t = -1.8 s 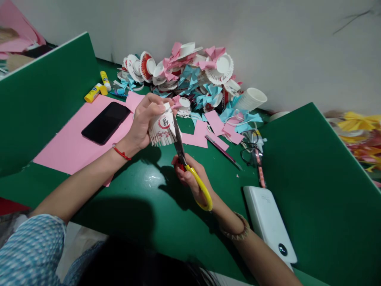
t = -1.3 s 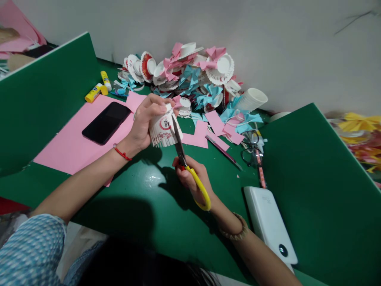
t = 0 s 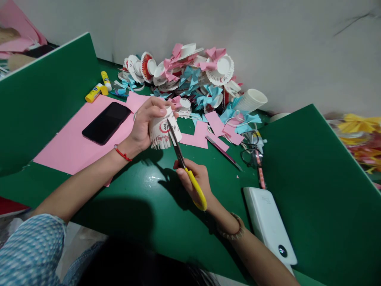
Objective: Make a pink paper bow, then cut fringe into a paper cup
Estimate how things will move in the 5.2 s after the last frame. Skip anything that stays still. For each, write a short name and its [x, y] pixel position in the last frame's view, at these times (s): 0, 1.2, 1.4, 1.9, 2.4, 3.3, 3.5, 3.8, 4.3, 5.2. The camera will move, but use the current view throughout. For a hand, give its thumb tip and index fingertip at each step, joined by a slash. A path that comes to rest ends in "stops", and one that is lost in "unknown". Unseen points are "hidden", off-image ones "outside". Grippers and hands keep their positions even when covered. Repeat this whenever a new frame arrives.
white paper cup with red print: [164, 130] [165, 130] [165, 131] [161, 122] [160, 123] [163, 128] stops
left hand: [165, 111]/[161, 112] [167, 113]/[161, 112] [167, 113]/[161, 113] [161, 98]/[153, 102] [166, 96]/[155, 101] [173, 99]/[159, 107] [173, 100]/[159, 107] [173, 100]/[159, 107] [169, 101]/[157, 108] [167, 104]/[157, 109]
right hand: [173, 167]/[177, 174] [173, 167]/[177, 175] [172, 168]/[177, 175] [180, 180]/[173, 160] [183, 181]/[172, 164] [181, 176]/[171, 166] [180, 177]/[171, 166] [181, 176]/[171, 166] [186, 178]/[172, 167] [176, 173]/[171, 168]

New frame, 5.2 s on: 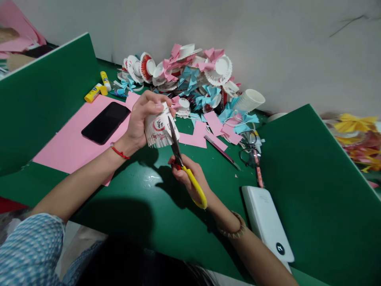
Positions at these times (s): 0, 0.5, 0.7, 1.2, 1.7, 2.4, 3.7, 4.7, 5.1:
right hand: [175, 172]/[170, 168] [174, 170]/[171, 170] [174, 170]/[171, 171] [172, 170]/[172, 173] [171, 169]/[173, 174] [170, 169]/[173, 175] [184, 183]/[170, 165] [186, 180]/[171, 167] [185, 179]/[170, 166]

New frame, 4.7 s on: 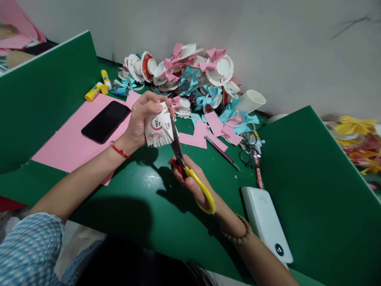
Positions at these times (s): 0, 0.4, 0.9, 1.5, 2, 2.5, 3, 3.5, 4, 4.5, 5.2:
white paper cup with red print: [160, 127] [160, 127] [160, 127] [160, 128] [161, 129] [162, 129] [163, 130] [163, 130] [163, 130] [163, 131] [167, 129]
left hand: [164, 106]/[156, 108] [165, 104]/[156, 108] [168, 103]/[157, 108] [167, 104]/[156, 109] [165, 107]/[157, 110] [168, 105]/[157, 109] [167, 106]/[157, 110] [164, 110]/[158, 111] [166, 111]/[159, 112] [167, 112]/[158, 112] [172, 104]/[164, 102]
right hand: [186, 180]/[171, 167] [186, 180]/[170, 166] [185, 179]/[171, 166] [184, 177]/[171, 167] [181, 175]/[172, 169] [176, 173]/[172, 171] [175, 172]/[173, 173] [174, 171]/[173, 174] [172, 170]/[173, 175] [172, 169]/[174, 176] [174, 166]/[174, 173]

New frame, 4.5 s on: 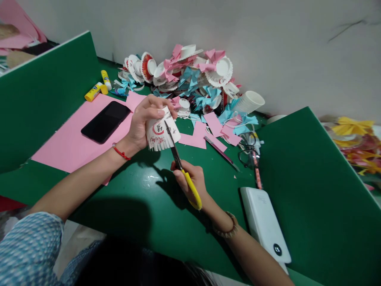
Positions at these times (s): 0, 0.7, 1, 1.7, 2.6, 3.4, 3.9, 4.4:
white paper cup with red print: [163, 131] [167, 129] [160, 135] [147, 138] [154, 145] [153, 139] stops
scissors with yellow and red handles: [182, 169] [184, 167] [183, 170] [187, 176] [187, 179] [186, 168] stops
left hand: [166, 112]/[157, 113] [171, 104]/[164, 103] [164, 116]/[158, 115] [148, 118]/[147, 116] [156, 129]/[153, 121] [150, 125]/[148, 117] [152, 126]/[148, 117] [149, 122]/[147, 118]
right hand: [171, 169]/[173, 176] [173, 166]/[173, 173] [168, 172]/[173, 177] [187, 190]/[174, 179] [191, 194]/[171, 179] [190, 179]/[172, 172] [191, 180]/[175, 173] [191, 183]/[173, 174]

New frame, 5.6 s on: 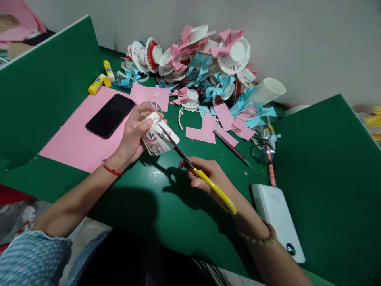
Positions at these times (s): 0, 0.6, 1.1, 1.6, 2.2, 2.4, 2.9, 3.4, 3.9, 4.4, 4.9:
white paper cup with red print: [160, 136] [159, 135] [159, 135] [159, 136] [155, 132] [151, 129] [156, 133] stops
left hand: [155, 119]/[153, 113] [156, 119]/[154, 114] [156, 119]/[154, 114] [156, 120]/[153, 114] [151, 112]/[149, 107] [145, 109]/[143, 104] [152, 114]/[151, 110] [153, 114]/[152, 110] [155, 116]/[151, 112] stops
right hand: [193, 186]/[181, 173] [186, 181]/[183, 176] [185, 181]/[187, 179] [183, 180]/[190, 181] [188, 185]/[176, 169] [192, 186]/[178, 168] [194, 186]/[180, 170] [192, 184]/[178, 169] [195, 182]/[182, 172] [188, 179]/[182, 173] [183, 178]/[183, 176]

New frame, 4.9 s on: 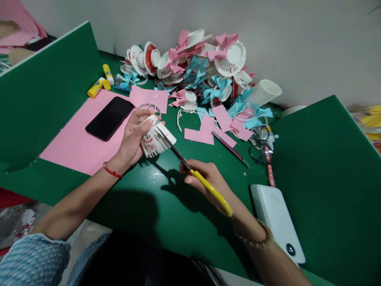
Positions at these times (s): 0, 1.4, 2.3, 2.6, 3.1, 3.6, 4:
white paper cup with red print: [157, 137] [164, 137] [166, 141] [166, 140] [166, 140] [170, 136] [169, 135]
left hand: [154, 121]/[150, 116] [164, 120]/[162, 116] [167, 124]/[163, 121] [166, 124]/[164, 120] [166, 123]/[166, 120] [123, 123]/[111, 109] [126, 120]/[111, 101]
right hand: [182, 180]/[182, 178] [181, 178]/[185, 184] [182, 179]/[186, 188] [180, 177]/[185, 188] [179, 175]/[190, 189] [182, 173]/[190, 187] [182, 170]/[184, 183]

